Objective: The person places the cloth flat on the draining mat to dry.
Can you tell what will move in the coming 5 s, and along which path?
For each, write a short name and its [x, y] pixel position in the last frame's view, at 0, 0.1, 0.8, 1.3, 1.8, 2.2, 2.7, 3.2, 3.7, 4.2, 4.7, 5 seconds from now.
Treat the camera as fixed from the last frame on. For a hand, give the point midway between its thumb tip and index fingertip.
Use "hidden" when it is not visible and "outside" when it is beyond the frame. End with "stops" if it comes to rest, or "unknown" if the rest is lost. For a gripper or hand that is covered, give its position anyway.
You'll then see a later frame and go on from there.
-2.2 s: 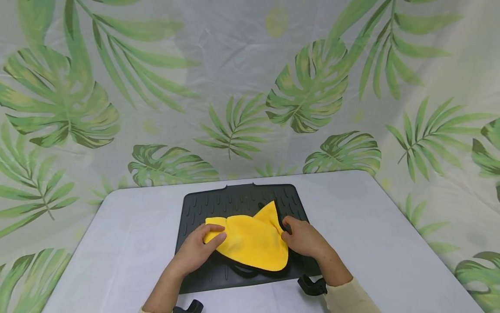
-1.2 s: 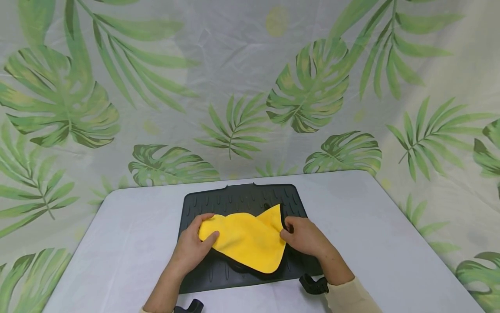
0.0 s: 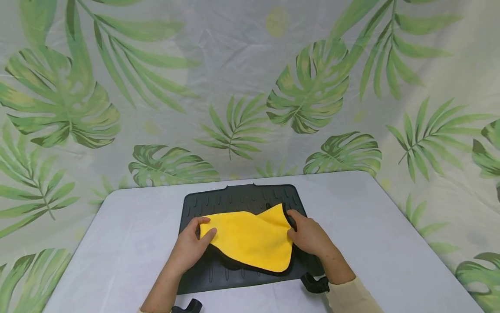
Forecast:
left hand: [217, 224] [214, 221] [217, 231] [213, 233] [208, 228] [209, 233] [208, 228] [207, 225] [202, 225] [205, 221] [213, 230] [216, 237]
right hand: [291, 220] [291, 219] [287, 219] [282, 220] [282, 218] [284, 220] [291, 216] [296, 210] [303, 208] [297, 220] [297, 223] [302, 232]

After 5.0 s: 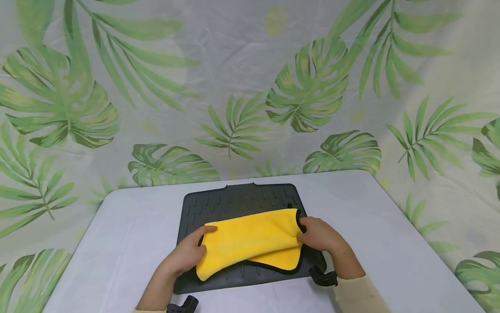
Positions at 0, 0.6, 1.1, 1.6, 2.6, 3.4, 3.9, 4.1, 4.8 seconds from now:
left hand: [215, 236] [216, 231] [213, 227] [209, 220] [206, 218] [206, 219] [211, 220] [207, 221] [203, 214]
right hand: [302, 231] [299, 216] [299, 212] [299, 207] [303, 220] [300, 220] [297, 210] stops

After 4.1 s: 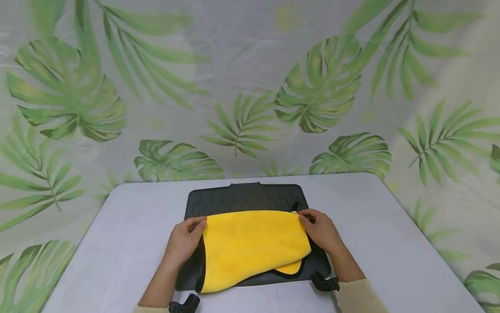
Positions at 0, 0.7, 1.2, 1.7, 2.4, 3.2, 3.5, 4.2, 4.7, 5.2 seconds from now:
yellow cloth with black trim: [254, 247] [253, 244] [254, 239] [252, 231] [248, 228] [248, 228] [249, 233] [249, 233] [249, 233] hidden
left hand: [211, 219] [207, 212] [211, 215] [208, 206] [214, 235] [208, 263] [205, 264] [240, 253] [215, 248] unknown
right hand: [302, 214] [300, 212] [298, 211] [295, 199] [292, 219] [296, 240] [301, 241] [270, 247] [292, 232] unknown

